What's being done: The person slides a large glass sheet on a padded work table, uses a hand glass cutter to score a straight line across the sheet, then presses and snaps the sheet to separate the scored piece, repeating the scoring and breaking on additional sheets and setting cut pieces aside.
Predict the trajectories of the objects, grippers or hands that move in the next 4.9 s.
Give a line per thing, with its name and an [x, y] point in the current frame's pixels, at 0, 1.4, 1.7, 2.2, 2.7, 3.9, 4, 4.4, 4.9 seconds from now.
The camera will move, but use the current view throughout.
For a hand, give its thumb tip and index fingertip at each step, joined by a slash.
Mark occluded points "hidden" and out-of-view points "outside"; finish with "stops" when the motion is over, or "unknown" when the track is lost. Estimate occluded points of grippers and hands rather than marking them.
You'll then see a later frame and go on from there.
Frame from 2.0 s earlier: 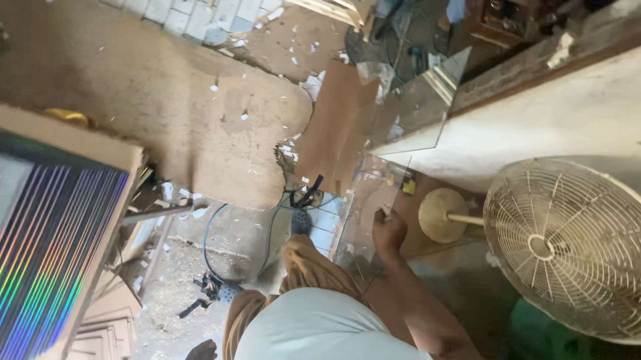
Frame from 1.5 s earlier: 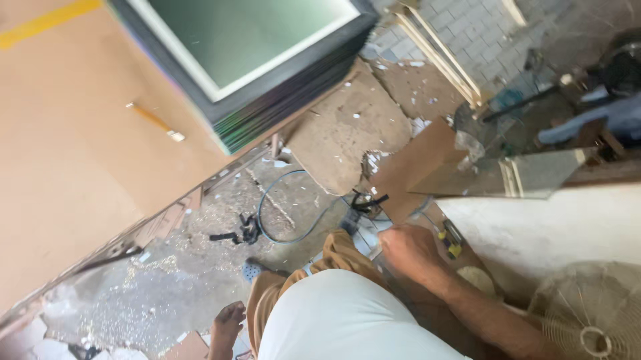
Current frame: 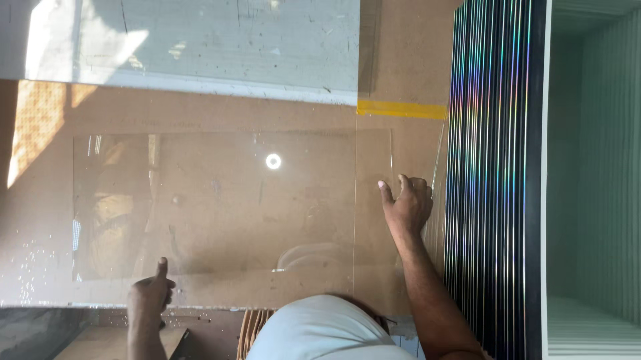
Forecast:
clear glass sheet: [232, 203] [214, 206] [226, 210] [229, 212] [231, 199] [234, 202] stops
left hand: [165, 253]/[171, 279] [184, 104]/[180, 97] [179, 243]/[173, 232] [159, 277]/[154, 291] [112, 269]/[82, 263] [100, 266]/[81, 267] stops
right hand: [381, 182]/[401, 175] [386, 144]/[394, 134] [380, 251]/[387, 235] [367, 272]/[386, 254] [365, 273]/[375, 258] [366, 290]/[374, 276] [363, 294]/[372, 281] [363, 299]/[368, 287] [365, 298]/[368, 287]

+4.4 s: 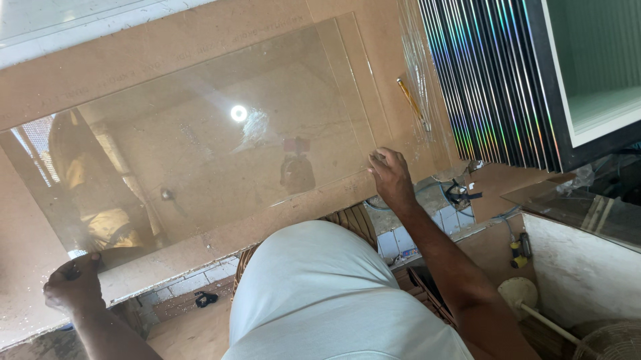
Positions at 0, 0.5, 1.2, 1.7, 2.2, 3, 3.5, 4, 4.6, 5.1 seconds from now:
clear glass sheet: [200, 141] [201, 140] [209, 143] [205, 141] [199, 142] [205, 157] [225, 147] stops
yellow-handled glass cutter: [412, 102] [412, 102] [412, 102] [412, 102] [412, 102] [412, 102] [405, 102] [416, 94] [444, 97] [449, 92]
left hand: [98, 250]/[77, 260] [92, 249]/[79, 260] [101, 252]/[90, 266] [96, 253]/[84, 265] [84, 254]/[73, 265] [337, 150]/[321, 101] [342, 140]/[333, 96] [336, 130]/[334, 95] stops
right hand: [370, 170]/[370, 155] [371, 169]/[370, 156] [378, 171]/[376, 162] [374, 170]/[373, 161] [366, 171]/[365, 161] [363, 177]/[362, 168] [403, 127]/[410, 117] [419, 117]/[427, 106] [437, 101]/[434, 98] [428, 93]/[431, 83]

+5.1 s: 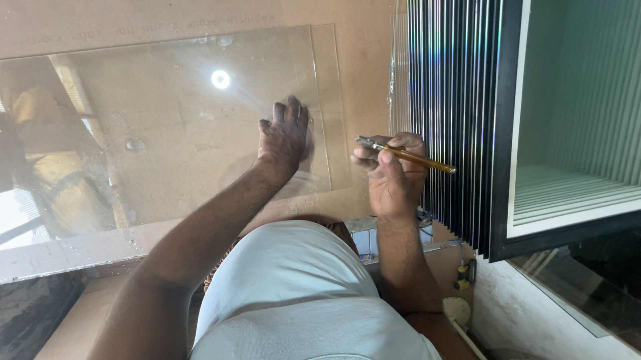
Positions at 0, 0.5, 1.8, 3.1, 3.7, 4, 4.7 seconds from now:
clear glass sheet: [170, 132] [170, 132] [170, 132] [157, 136] [161, 143] [147, 143] [136, 149]
yellow-handled glass cutter: [406, 155] [341, 55] [337, 166] [381, 148] stops
narrow glass strip: hidden hidden hidden hidden hidden [333, 122] [353, 94]
left hand: [293, 146]/[300, 103] [291, 139]/[298, 99] [297, 154]/[304, 105] [201, 219]/[210, 217] [190, 221]/[193, 213] [189, 224]/[194, 215] [193, 223]/[201, 208]
right hand: [383, 150]/[389, 139] [327, 49]/[330, 36] [329, 154]/[329, 139] [339, 162]/[338, 176] [339, 169]/[332, 182] [335, 164]/[333, 180] [311, 178]/[320, 183]

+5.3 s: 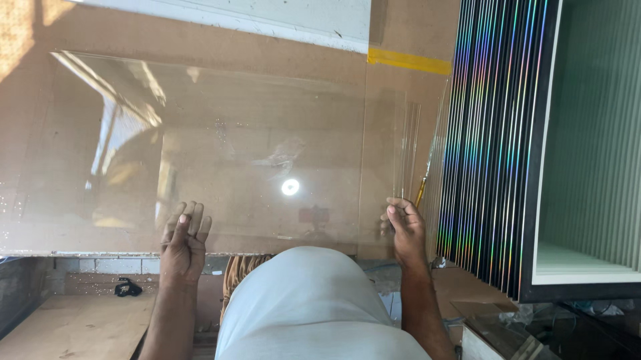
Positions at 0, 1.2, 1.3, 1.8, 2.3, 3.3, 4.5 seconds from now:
clear glass sheet: [215, 155] outside outside outside outside hidden hidden
clear glass template sheet: [205, 160] outside outside [210, 129] [234, 141] hidden hidden
left hand: [181, 218]/[183, 205] outside outside [181, 170]/[186, 159] [220, 200]/[213, 222] [483, 300]/[473, 291] [514, 316]/[495, 302]
right hand: [390, 209]/[389, 203] outside outside/[405, 1] [379, 164]/[376, 164] [380, 240]/[389, 230] outside outside

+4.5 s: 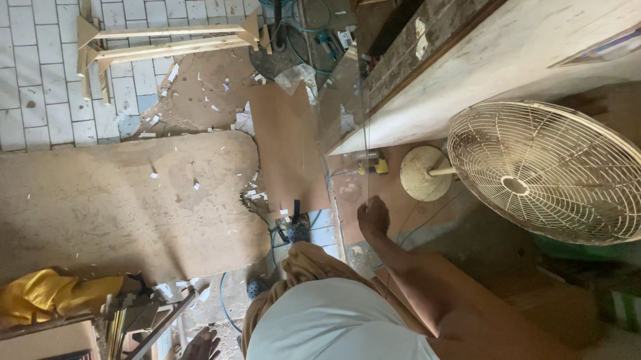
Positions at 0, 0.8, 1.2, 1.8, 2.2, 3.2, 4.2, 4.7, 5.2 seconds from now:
clear glass sheet: [356, 165] [341, 233] [281, 349] outside outside outside outside outside outside
left hand: [211, 319]/[213, 313] outside outside outside outside outside outside unknown
right hand: [362, 200]/[368, 201] [346, 232]/[347, 228] outside/[295, 359] outside outside outside outside outside outside

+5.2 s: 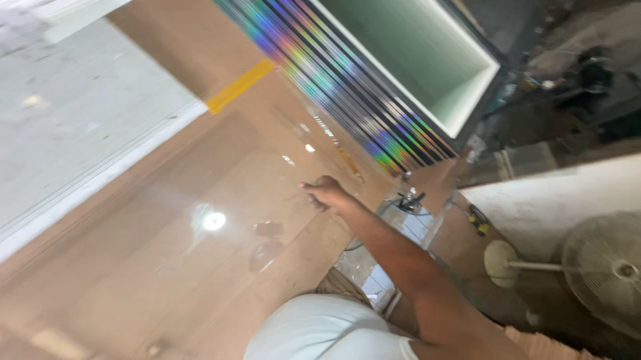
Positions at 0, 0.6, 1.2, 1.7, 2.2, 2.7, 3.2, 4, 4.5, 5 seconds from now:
clear glass template sheet: [155, 255] [133, 305] [256, 281] outside [242, 345] [224, 318] [166, 305] [178, 290] stops
clear glass sheet: [165, 250] [140, 311] [273, 282] outside [248, 340] [232, 310] [177, 296] [188, 286] [187, 282] [188, 279]
left hand: [127, 325]/[75, 333] outside outside outside outside outside outside outside outside outside
right hand: [298, 184]/[314, 194] [319, 197]/[309, 180] [399, 138]/[360, 172] [357, 192]/[357, 187] [372, 168]/[360, 180] [339, 178]/[345, 169] [291, 176]/[309, 173] [338, 227]/[336, 210] stops

